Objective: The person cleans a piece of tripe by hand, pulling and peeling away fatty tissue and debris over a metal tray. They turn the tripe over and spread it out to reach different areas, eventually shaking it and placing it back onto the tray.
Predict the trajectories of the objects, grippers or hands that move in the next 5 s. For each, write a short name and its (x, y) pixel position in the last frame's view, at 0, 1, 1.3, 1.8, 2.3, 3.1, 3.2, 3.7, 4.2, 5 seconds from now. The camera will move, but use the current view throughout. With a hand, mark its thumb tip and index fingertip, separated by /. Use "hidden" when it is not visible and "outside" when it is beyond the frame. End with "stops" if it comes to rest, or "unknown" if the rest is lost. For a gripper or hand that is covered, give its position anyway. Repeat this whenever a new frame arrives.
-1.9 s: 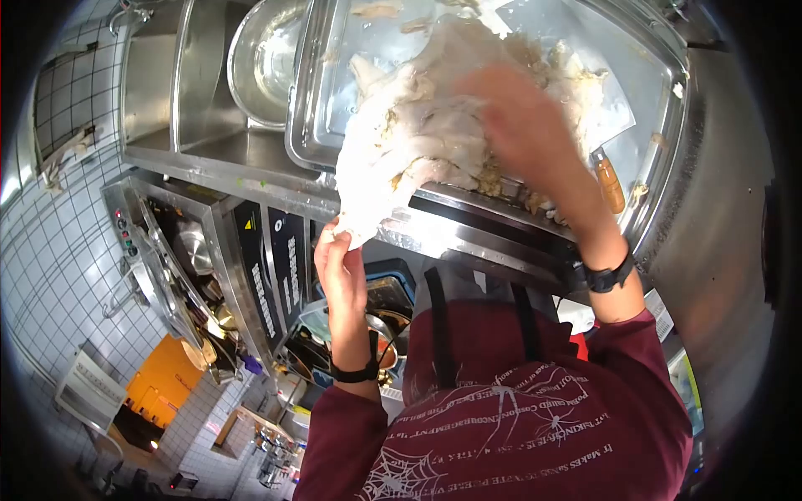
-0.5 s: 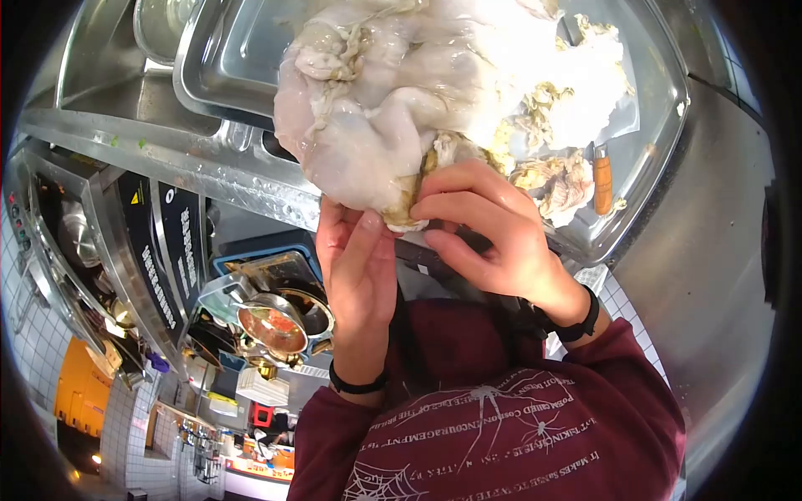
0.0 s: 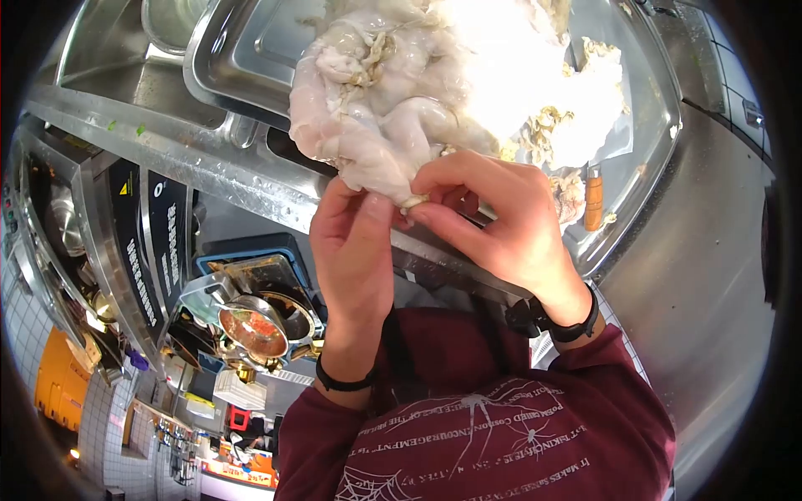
large pale piece of tripe: (407, 94) (415, 98) (428, 93) (434, 88) (435, 84) (436, 97) (436, 96) (438, 96) (438, 86) (453, 84)
left hand: (379, 192)/(377, 161) (426, 197)/(421, 196) (428, 195)/(428, 190) (438, 195)/(424, 206) (413, 196)/(424, 200) (441, 210)/(437, 198) (433, 205)/(426, 198) (401, 208)/(389, 217) (482, 191)/(440, 166) (402, 168)/(380, 217)
right hand: (428, 210)/(428, 185) (468, 198)/(454, 191) (473, 186)/(463, 185) (469, 170)/(460, 173) (462, 174)/(454, 170) (460, 204)/(465, 201) (457, 205)/(466, 203) (482, 194)/(477, 200) (458, 180)/(448, 198) (502, 155)/(484, 174)

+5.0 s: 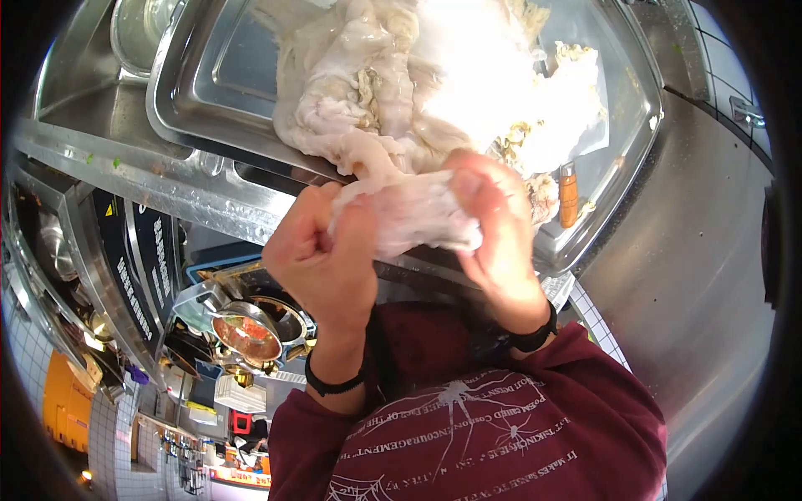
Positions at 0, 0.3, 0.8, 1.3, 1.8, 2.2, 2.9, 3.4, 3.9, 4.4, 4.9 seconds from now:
large pale piece of tripe: (401, 106) (402, 101) (403, 97) (396, 98) (403, 95) (393, 88) (398, 78) (385, 93) (382, 100) (367, 90) (374, 85)
left hand: (355, 197)/(338, 246) (360, 219)/(340, 246) (391, 186)/(403, 189) (338, 151)/(364, 139) (294, 129)/(341, 108) (277, 120)/(329, 96) (320, 135)/(354, 128) (288, 143)/(338, 116) (288, 151)/(335, 122) (258, 142)/(310, 117) (362, 153)/(373, 170)
right hand: (455, 176)/(437, 197) (460, 187)/(450, 200) (419, 246)/(426, 249) (405, 233)/(405, 231) (406, 211)/(400, 220) (466, 196)/(448, 200) (402, 210)/(411, 191) (384, 205)/(397, 206) (399, 175)/(391, 202) (375, 211)/(392, 202) (399, 209)/(425, 199)

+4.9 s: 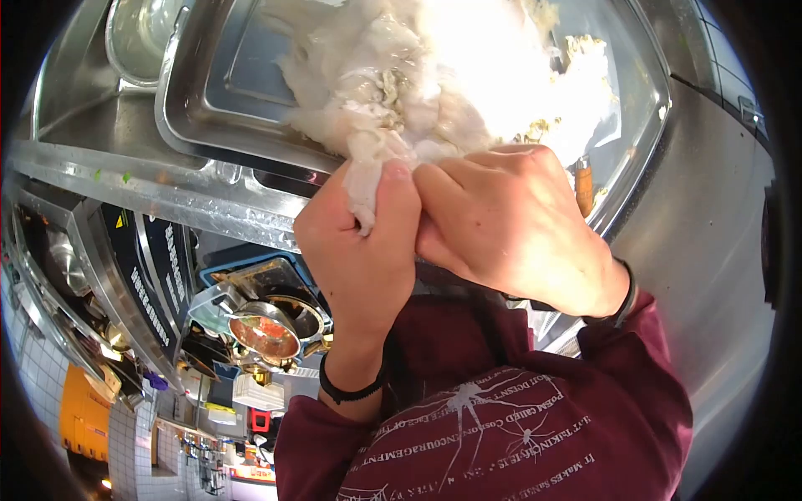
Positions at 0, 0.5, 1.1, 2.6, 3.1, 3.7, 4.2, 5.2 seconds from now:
large pale piece of tripe: (403, 90) (412, 109) (410, 104) (408, 106) (413, 94) (436, 89) (431, 99) (423, 82)
left hand: (396, 162)/(406, 178) (347, 172)/(365, 132) (333, 167)/(362, 136) (372, 238)/(339, 156) (357, 165)/(368, 142) (353, 110)/(397, 124) (354, 110)/(389, 107) (313, 159)/(367, 118)
right hand: (432, 215)/(459, 205) (416, 225)/(435, 231) (422, 218)/(428, 218) (419, 243)/(424, 219) (438, 228)/(430, 212) (412, 226)/(418, 218) (442, 190)/(441, 212) (434, 221)/(454, 193)

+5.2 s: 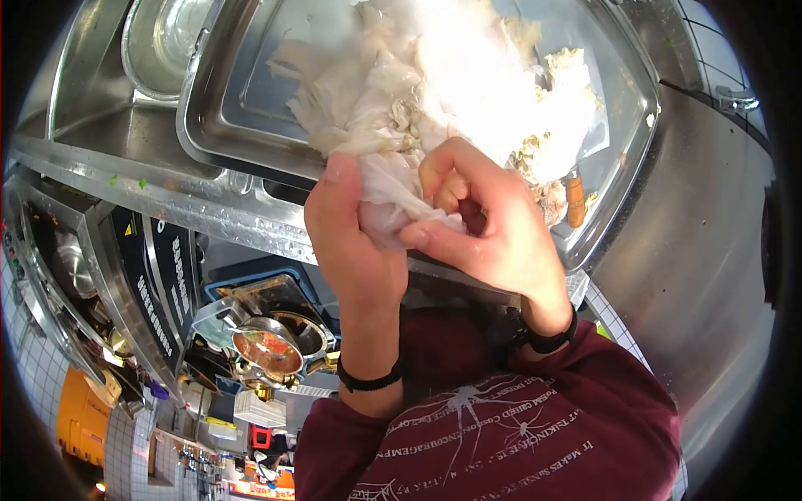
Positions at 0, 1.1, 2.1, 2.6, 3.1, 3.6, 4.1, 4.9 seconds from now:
large pale piece of tripe: (411, 103) (411, 136) (421, 135) (427, 146) (432, 145) (417, 151) (424, 146) (483, 116)
left hand: (318, 167)/(365, 134) (336, 213)/(381, 207) (377, 242)/(404, 254) (436, 262)/(417, 215) (383, 201)/(382, 222) (337, 186)/(355, 196) (296, 189)/(318, 183) outside
right hand: (423, 223)/(440, 198) (493, 171)/(481, 194) (439, 313)/(449, 301) (484, 215)/(479, 242) (478, 234)/(474, 261) (551, 223)/(532, 250) (565, 213)/(553, 238) unknown

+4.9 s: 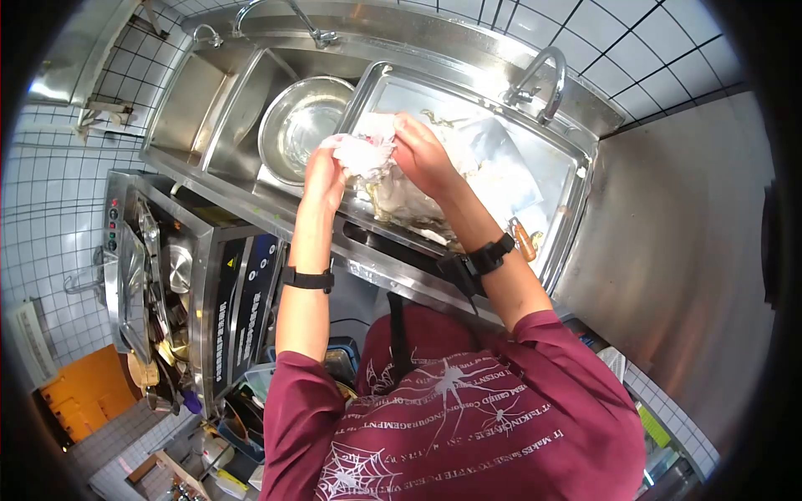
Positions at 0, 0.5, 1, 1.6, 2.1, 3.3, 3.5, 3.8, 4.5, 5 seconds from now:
large pale piece of tripe: (391, 175) (399, 155) (405, 178) (422, 184) (435, 195) (379, 169) (368, 160) (376, 148) (379, 150) (369, 152)
left hand: (335, 141)/(349, 136) (375, 148)/(384, 140) (361, 140)/(366, 148) (355, 133)/(358, 143) (347, 122)/(351, 131) (300, 142)/(323, 143) (298, 135)/(316, 132) (301, 137)/(321, 131) (327, 145)/(337, 137) (328, 135)/(340, 132)
right hand: (397, 126)/(380, 126) (417, 125)/(397, 121) (416, 155)/(409, 163) (468, 211)/(459, 225) (516, 259)/(508, 270) (466, 141)/(473, 135) (414, 154)/(418, 139) (343, 185)/(356, 178) (346, 171)/(346, 179) (341, 192)/(346, 196)

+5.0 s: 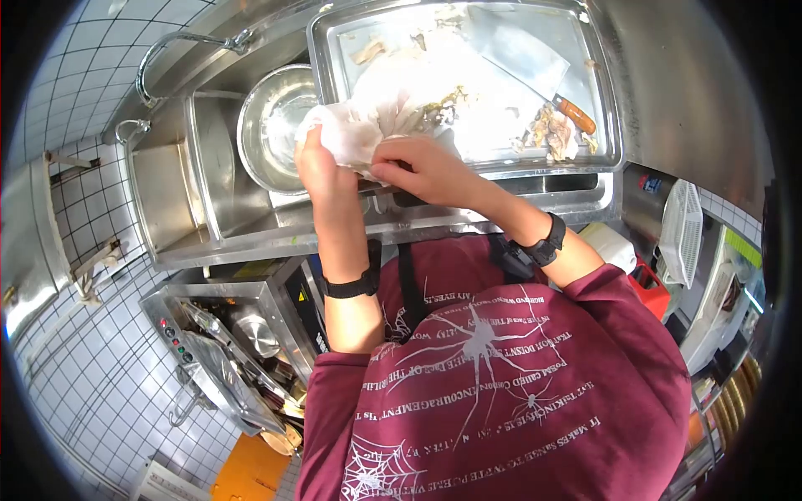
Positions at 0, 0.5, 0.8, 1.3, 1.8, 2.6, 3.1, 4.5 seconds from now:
large pale piece of tripe: (376, 110) (391, 110) (389, 101) (381, 102) (390, 110) (396, 110) (409, 106) (388, 100)
left hand: (317, 122)/(326, 110) (302, 105)/(317, 94) (288, 108)/(305, 97) (308, 119)/(327, 103) (312, 124)/(324, 111) (350, 111)/(364, 100) (343, 101)/(357, 93) (300, 100)/(321, 88)
right hand: (378, 173)/(385, 173) (438, 186)/(440, 186) (506, 128)/(501, 126) (407, 135)/(408, 122) (391, 179)/(398, 175) (404, 170)/(394, 181) (448, 165)/(434, 178) (428, 113)/(427, 104)

